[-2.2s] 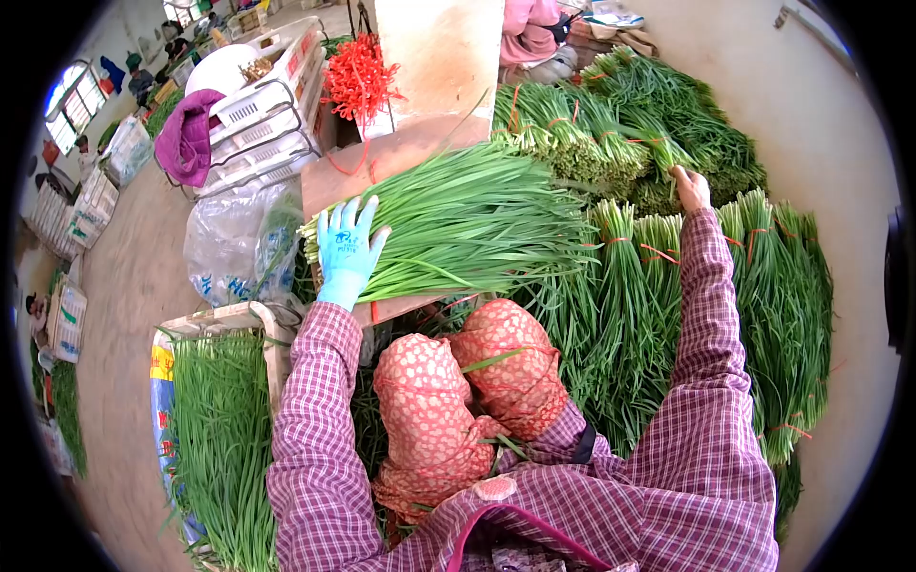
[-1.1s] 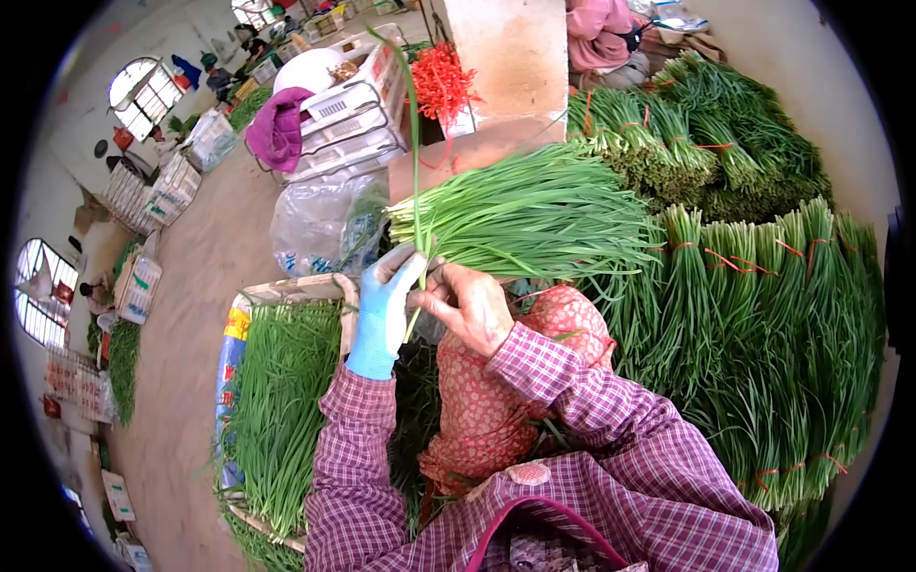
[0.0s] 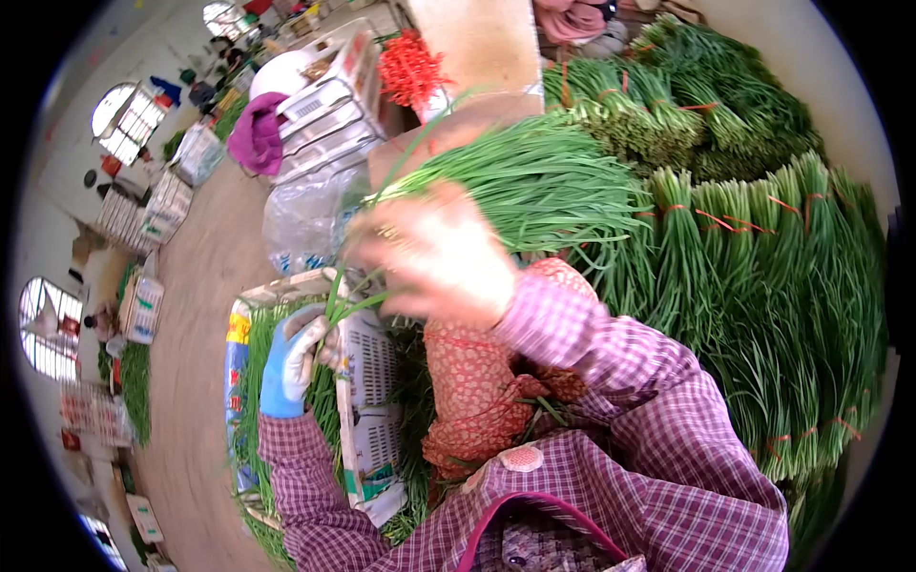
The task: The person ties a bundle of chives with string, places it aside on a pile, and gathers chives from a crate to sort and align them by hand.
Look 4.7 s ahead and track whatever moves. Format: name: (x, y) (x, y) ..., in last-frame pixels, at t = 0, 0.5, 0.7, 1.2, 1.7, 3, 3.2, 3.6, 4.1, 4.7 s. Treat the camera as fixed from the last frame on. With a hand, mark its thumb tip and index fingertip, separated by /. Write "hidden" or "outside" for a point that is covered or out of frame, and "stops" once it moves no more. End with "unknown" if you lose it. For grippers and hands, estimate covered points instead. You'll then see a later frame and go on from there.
bunch of green chives: (518, 183) (518, 183) (518, 183) (518, 183) (491, 183) (485, 195) (484, 193) (482, 197) (491, 188) (481, 195)
single chive stalk: (351, 236) (373, 250) (377, 272) (444, 173) hidden hidden hidden hidden hidden hidden
left hand: (320, 317)/(332, 318) (245, 302)/(268, 273) (296, 289)/(322, 266) (356, 234)/(368, 227) (462, 232)/(428, 158) (465, 244)/(453, 172) (467, 243)/(449, 170) (465, 243)/(450, 167) (462, 231)/(416, 160) (303, 215)/(298, 201)
right hand: (394, 291)/(362, 247) (383, 265)/(394, 259) (387, 289)/(395, 284) (457, 182)/(457, 172) (468, 197)/(470, 186) (508, 135)/(514, 128) (497, 122)/(503, 116) (470, 102)/(477, 96) (428, 175)/(428, 154) (431, 185)/(428, 176)

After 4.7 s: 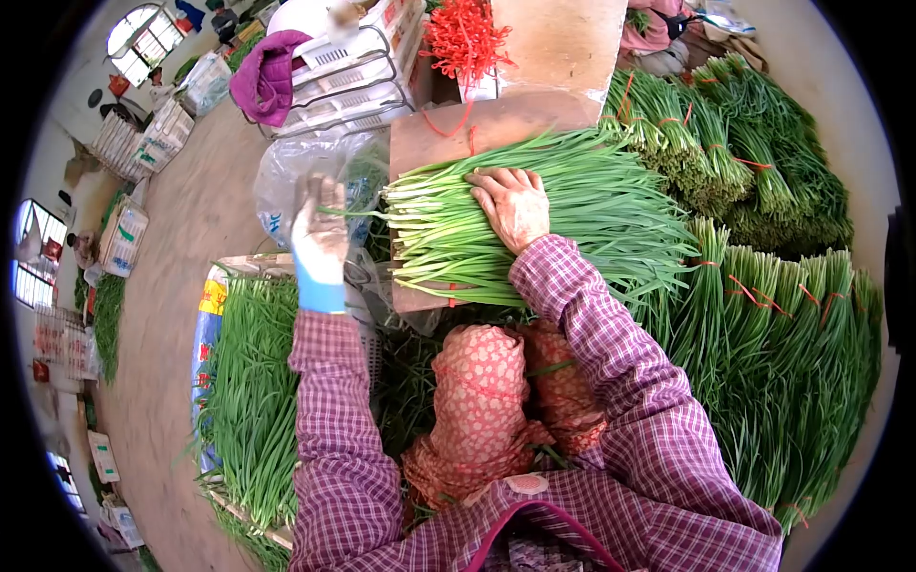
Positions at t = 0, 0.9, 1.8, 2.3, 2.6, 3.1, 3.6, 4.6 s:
left hand: (306, 197)/(302, 177) (427, 205)/(424, 195) (329, 421)/(324, 414) (393, 197)/(391, 210) (381, 193)/(383, 200) (260, 406)/(249, 394) (450, 296)/(454, 203) (451, 240)/(463, 169)

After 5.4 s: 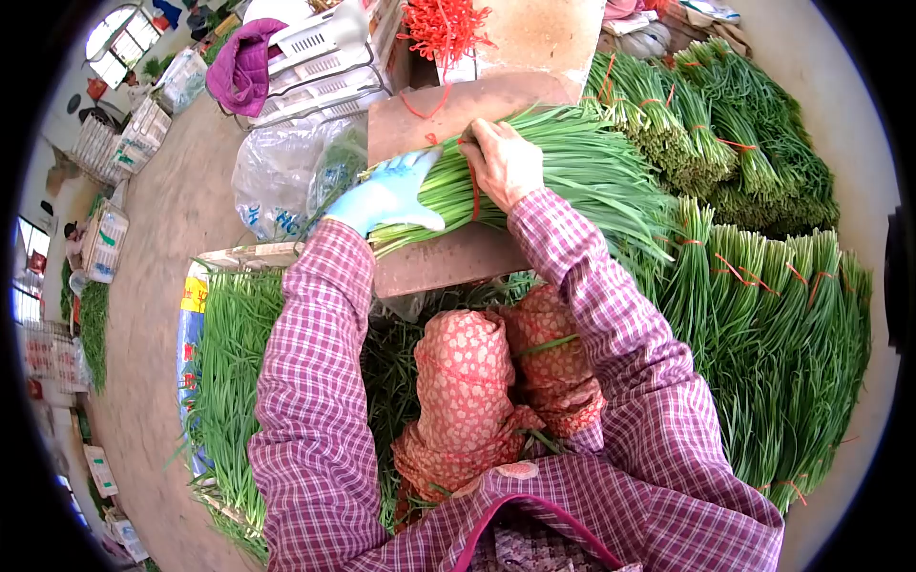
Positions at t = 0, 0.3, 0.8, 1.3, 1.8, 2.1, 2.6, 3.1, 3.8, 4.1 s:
bunch of green chives: (518, 174) (520, 171) (516, 172) (528, 176) (544, 177) (533, 181) (532, 226) (530, 231) stops
red tying string: (475, 193) (472, 193) (460, 193) (458, 209) (460, 214) (461, 214) (475, 237) (478, 256) (485, 278) (479, 261)
left hand: (436, 229)/(433, 144) (443, 241)/(437, 149) (445, 224)/(436, 156) (439, 135)/(417, 133) (444, 140)/(431, 138) (451, 156)/(446, 152) (457, 218)/(451, 213) (455, 218)/(453, 213) (483, 267)/(463, 228) (479, 267)/(451, 216)
right hand: (465, 144)/(475, 140) (460, 151)/(471, 146) (449, 149)/(455, 142) (454, 165)/(461, 159) (453, 170)/(460, 162) (457, 184)/(465, 174) (474, 228)/(482, 220) (467, 227)/(486, 207) (469, 234)/(480, 227) (451, 235)/(459, 229)

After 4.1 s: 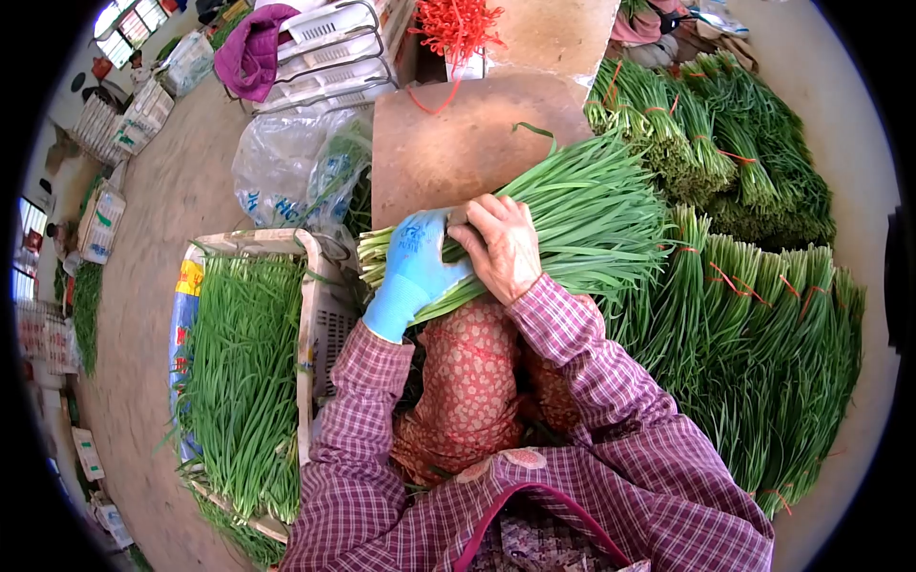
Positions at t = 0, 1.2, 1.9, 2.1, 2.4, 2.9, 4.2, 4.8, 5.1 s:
bunch of green chives: (527, 229) (509, 213) (508, 211) (512, 214) (514, 211) (507, 210) (339, 76) (344, 102) (394, 66)
red tying string: (483, 256) (464, 196) (456, 158) (461, 162) (466, 207) (466, 203) (399, 174) (458, 192) (476, 164)
left hand: (481, 262)/(457, 210) (446, 167)/(427, 148) (456, 172)/(450, 180) (455, 172)/(448, 180) (439, 183)/(429, 181) (324, 212)/(301, 188) (188, 67)/(220, 19) (429, 210)/(421, 177) (444, 179)/(429, 129)
right hand: (457, 229)/(465, 224) (463, 120)/(458, 119) (464, 116)/(458, 117) (450, 149)/(458, 144) (455, 147)/(449, 147) (454, 146)/(448, 148) (443, 40)/(415, 49) (479, 143)/(463, 143) (504, 111)/(485, 110)

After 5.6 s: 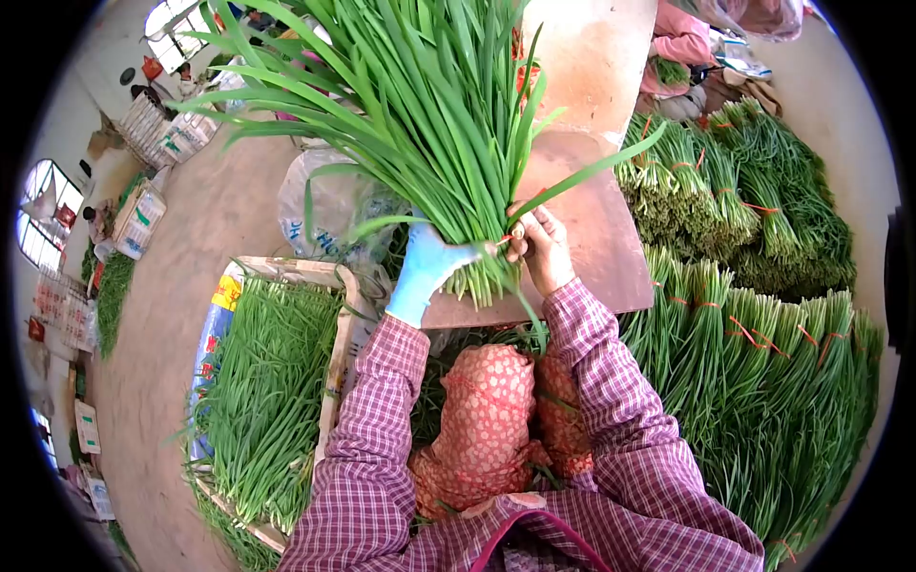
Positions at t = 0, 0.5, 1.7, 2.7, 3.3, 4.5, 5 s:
bunch of green chives: (437, 129) (575, 175) (579, 273) (569, 261) (554, 265) (580, 268) (581, 264)
red tying string: (502, 240) (517, 243) (518, 260) (521, 253) (511, 260) (507, 283) (522, 303)
left hand: (486, 245)/(456, 196) (570, 194)/(559, 154) (486, 305)/(487, 215) (506, 294)/(498, 226) (508, 299)/(488, 243) (509, 299)/(503, 227) (518, 303)/(537, 219)
right hand: (523, 210)/(507, 210) (572, 252)/(557, 232) (515, 189)/(504, 187) (521, 182)/(508, 181) (497, 190)/(484, 195) (501, 341)/(495, 339) (674, 289)/(676, 282)

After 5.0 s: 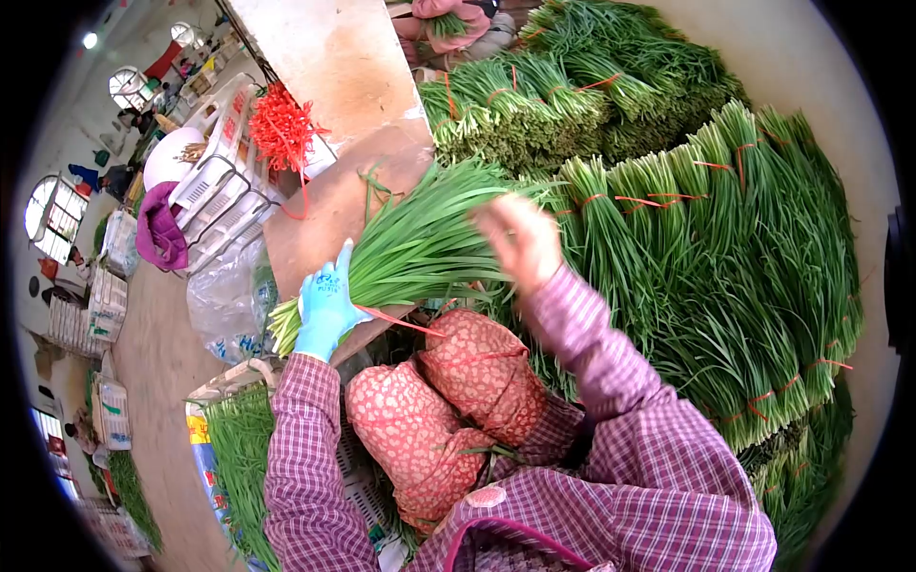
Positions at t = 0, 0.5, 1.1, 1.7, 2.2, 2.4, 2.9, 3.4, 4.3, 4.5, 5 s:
bunch of green chives: (408, 250) (411, 249) (246, 273) (230, 437) (232, 466) (258, 472) (276, 472) (271, 495) (219, 493) (208, 506) (203, 522)
red tying string: (375, 313) (372, 312) (263, 357) (294, 489) (301, 519) (320, 529) (338, 543) (341, 547) (251, 505) (239, 514) (240, 527)
left hand: (374, 314)/(346, 238) (373, 317)/(346, 239) (261, 348)/(256, 327) (275, 490)/(283, 474) (282, 508)/(276, 490) (299, 517)/(296, 500) (317, 532)/(313, 513) (324, 535)/(312, 509) (219, 516)/(228, 481) (212, 531)/(215, 489) (214, 544)/(210, 507)
right hand: (477, 224)/(476, 217) (496, 193)/(498, 186) (417, 362)/(406, 358) (243, 471)/(247, 417) (222, 477)/(234, 430) (202, 408)/(236, 355) (172, 278)/(178, 264) (161, 434)/(164, 415) (260, 498)/(249, 471) (259, 526)/(253, 504) (265, 524)/(263, 514)

